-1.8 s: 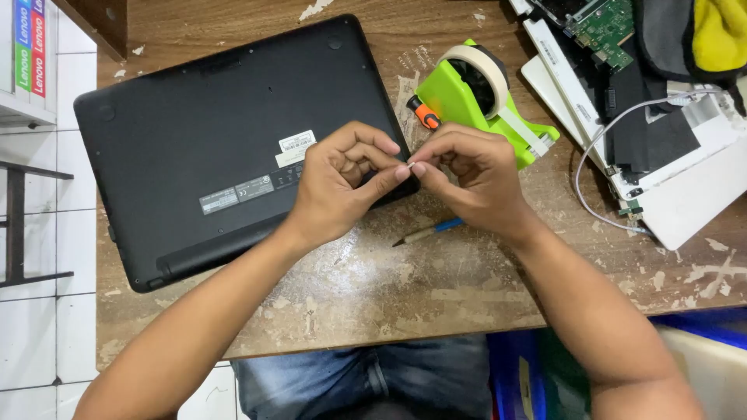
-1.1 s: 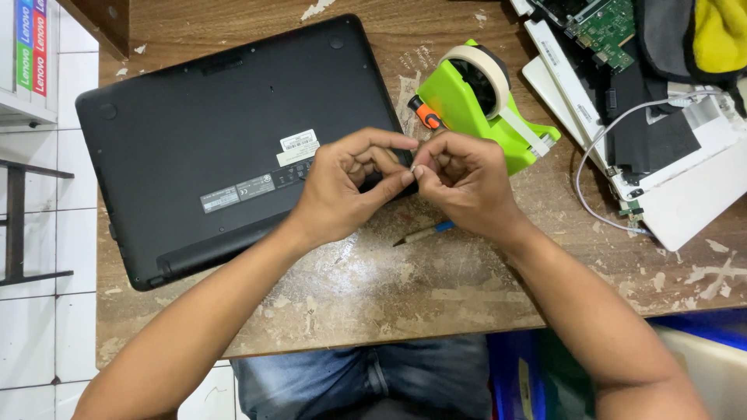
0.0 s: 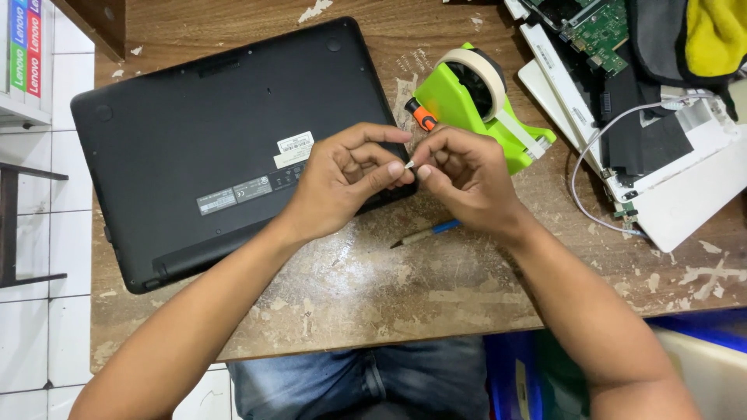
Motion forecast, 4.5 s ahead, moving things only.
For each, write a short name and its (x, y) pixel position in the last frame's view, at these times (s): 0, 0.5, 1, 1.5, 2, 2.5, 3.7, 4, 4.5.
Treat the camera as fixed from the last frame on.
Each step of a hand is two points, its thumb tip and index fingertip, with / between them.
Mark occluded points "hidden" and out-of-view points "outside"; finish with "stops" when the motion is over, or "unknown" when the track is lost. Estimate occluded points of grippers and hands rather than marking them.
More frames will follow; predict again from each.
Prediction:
small piece of white tape: (410, 165) (410, 167) (413, 175) (409, 180) (410, 167) (410, 169) (406, 170) stops
left hand: (404, 168)/(412, 133) (405, 168)/(408, 137) (405, 174)/(417, 141) (402, 179)/(418, 145) (403, 177)/(414, 148) (404, 174)/(413, 145) (399, 173)/(405, 135) (401, 177)/(404, 141) (401, 178)/(410, 137)
right hand: (418, 169)/(412, 170) (408, 169)/(410, 167) (414, 181)/(416, 176) (407, 181)/(410, 183) (406, 170)/(409, 167) (408, 170)/(409, 168) (417, 167)/(406, 183) (410, 172)/(401, 175) (418, 167)/(410, 178)

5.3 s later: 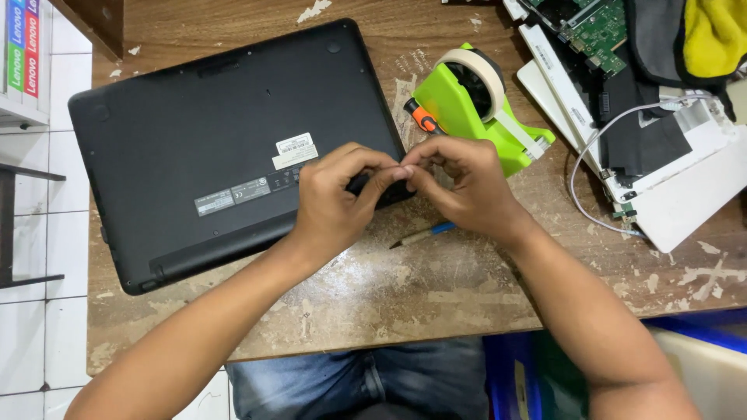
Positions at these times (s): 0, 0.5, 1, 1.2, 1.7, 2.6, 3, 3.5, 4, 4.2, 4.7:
small piece of white tape: (404, 167) (405, 181) (405, 194) (405, 199) (401, 192) (399, 170) (396, 174) (399, 179) (400, 177) (400, 174) (400, 169)
left hand: (409, 168)/(403, 166) (401, 191)/(398, 193) (403, 186)/(402, 185) (402, 192)/(405, 189) (398, 181)/(400, 181) (399, 175)/(400, 172) (395, 175)/(397, 177) (397, 183)/(398, 181) (401, 179)/(403, 179) (400, 177)/(402, 175) (403, 177)/(405, 170)
right hand: (400, 169)/(399, 168) (408, 191)/(406, 199) (407, 194)/(405, 207) (406, 197)/(407, 210) (408, 187)/(398, 193) (398, 177)/(398, 176) (396, 174)/(397, 179) (407, 180)/(408, 180) (422, 162)/(419, 164) (403, 181)/(399, 176) (403, 177)/(397, 175)

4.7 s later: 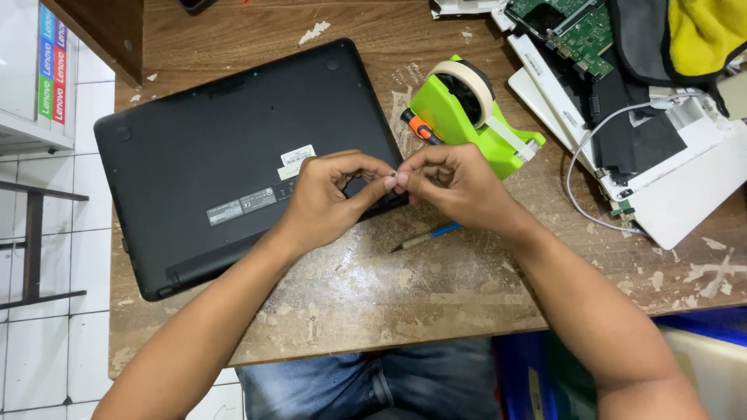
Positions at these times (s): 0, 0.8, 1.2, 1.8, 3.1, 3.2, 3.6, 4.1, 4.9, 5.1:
right hand: (399, 182)/(394, 181) (401, 184)/(396, 184) (402, 178)/(401, 177) (413, 170)/(398, 179) (401, 184)/(401, 180) (402, 187)/(404, 183) (405, 187)/(407, 183) (417, 158)/(413, 164) (398, 169)/(391, 175) (403, 170)/(392, 175)

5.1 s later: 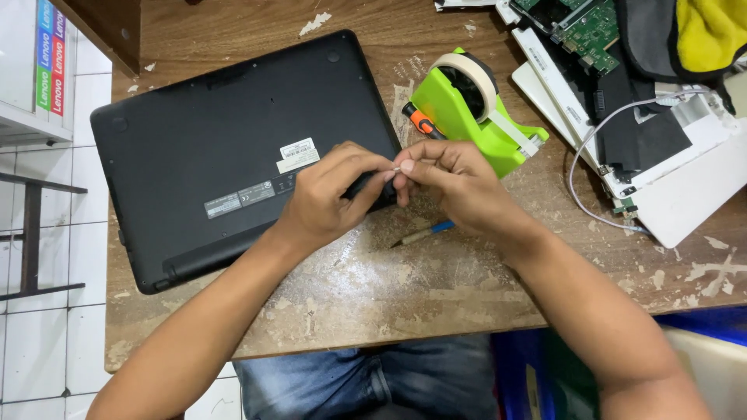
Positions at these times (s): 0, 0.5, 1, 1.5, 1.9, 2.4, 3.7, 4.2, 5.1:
left hand: (391, 171)/(394, 168) (392, 171)/(397, 168) (387, 172)/(391, 169) (386, 175)/(391, 174) (386, 175)/(392, 174) (386, 178)/(392, 176) (400, 203)/(409, 178) (406, 198)/(409, 172) (397, 183)/(398, 179)
right hand: (401, 164)/(391, 170) (395, 177)/(390, 139) (409, 182)/(403, 176) (406, 184)/(403, 182) (414, 191)/(416, 195) (417, 189)/(421, 201) (407, 181)/(417, 184) (402, 182)/(412, 186) (415, 158)/(420, 154)

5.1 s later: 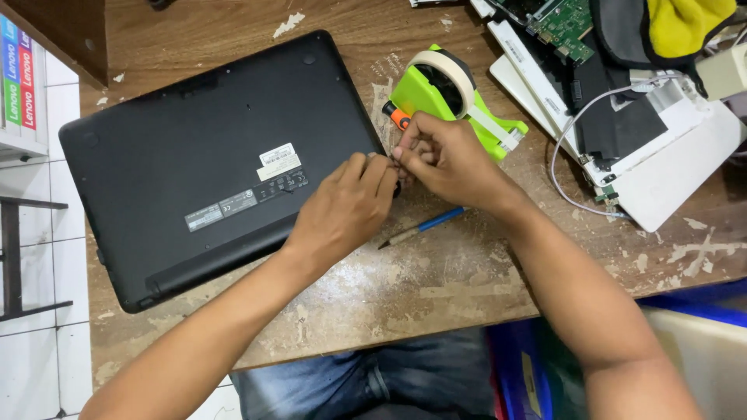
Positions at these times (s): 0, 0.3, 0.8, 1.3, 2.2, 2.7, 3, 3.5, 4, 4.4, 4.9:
small piece of white tape: hidden hidden hidden (392, 152) hidden hidden hidden hidden hidden hidden (382, 164)
left hand: (380, 184)/(382, 179) (384, 188)/(388, 176) (389, 180)/(387, 170) (388, 148)/(390, 165) (373, 147)/(372, 168) (382, 147)/(378, 171) (378, 148)/(375, 172) (373, 145)/(372, 168) (377, 152)/(378, 175) (388, 187)/(387, 206) (378, 162)/(387, 184)
right hand: (398, 157)/(402, 153) (398, 159)/(404, 152) (408, 148)/(407, 144) (393, 157)/(392, 148) (399, 160)/(400, 159) (390, 160)/(387, 157) (388, 156)/(387, 161) (381, 153)/(378, 159) (388, 153)/(386, 157) (441, 106)/(437, 110) (410, 134)/(422, 147)

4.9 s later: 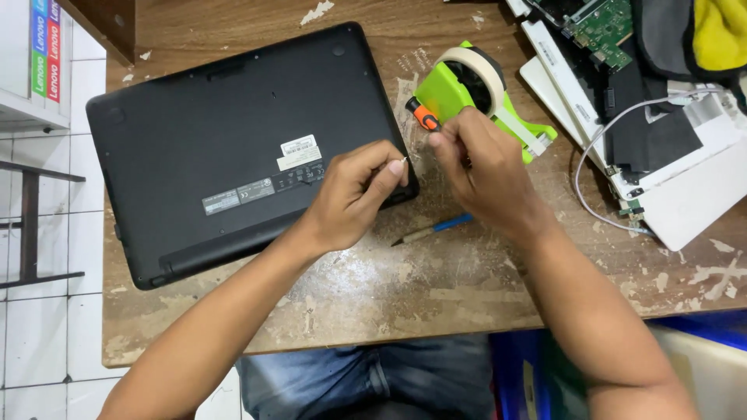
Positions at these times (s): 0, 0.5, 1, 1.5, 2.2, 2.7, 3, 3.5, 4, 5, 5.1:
small piece of white tape: (404, 160) (407, 161) (409, 167) (410, 167) (416, 178) (414, 173) hidden hidden hidden (415, 177) (417, 175)
left hand: (401, 158)/(407, 181) (401, 157)/(411, 180) (402, 154)/(408, 181) (411, 163)/(407, 176) (413, 176)/(411, 175) (408, 172)/(415, 169) (390, 162)/(406, 147) (388, 156)/(400, 150) (391, 155)/(402, 153) (407, 170)/(406, 165) (412, 181)/(412, 170)
right hand: (435, 132)/(446, 146) (429, 137)/(427, 143) (410, 168)/(412, 163) (412, 169)/(412, 167) (418, 191)/(418, 179) (413, 179)/(413, 164) (425, 168)/(415, 165) (411, 182)/(408, 181) (420, 192)/(421, 197) (420, 177)/(414, 175) (418, 172)/(419, 174)

